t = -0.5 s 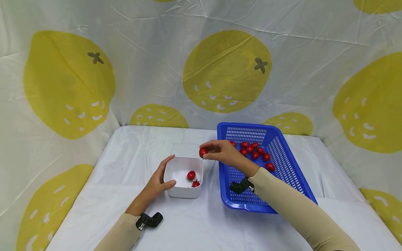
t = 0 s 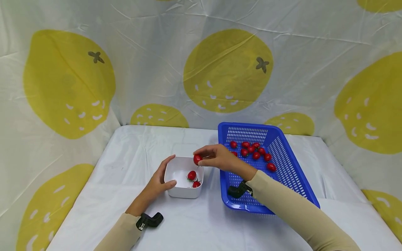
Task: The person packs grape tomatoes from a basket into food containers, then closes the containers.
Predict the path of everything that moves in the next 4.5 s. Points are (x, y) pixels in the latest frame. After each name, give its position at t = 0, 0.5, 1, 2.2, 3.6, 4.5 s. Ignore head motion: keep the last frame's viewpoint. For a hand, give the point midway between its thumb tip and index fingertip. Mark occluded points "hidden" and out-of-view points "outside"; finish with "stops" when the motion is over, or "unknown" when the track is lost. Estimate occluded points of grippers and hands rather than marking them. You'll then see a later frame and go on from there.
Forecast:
red grape tomato: (198, 160) (197, 161) (197, 162) (185, 174) stops
right hand: (200, 159) (199, 161) (199, 162) (200, 159) (219, 150) (231, 143)

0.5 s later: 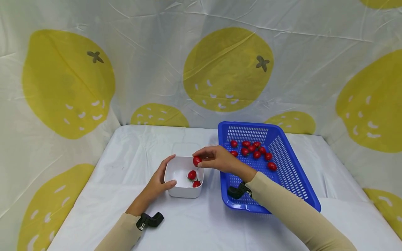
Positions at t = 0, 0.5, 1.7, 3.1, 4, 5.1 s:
red grape tomato: (197, 161) (197, 162) (185, 173) stops
right hand: (199, 161) (199, 162) (200, 159) (219, 149) (231, 142) (234, 148)

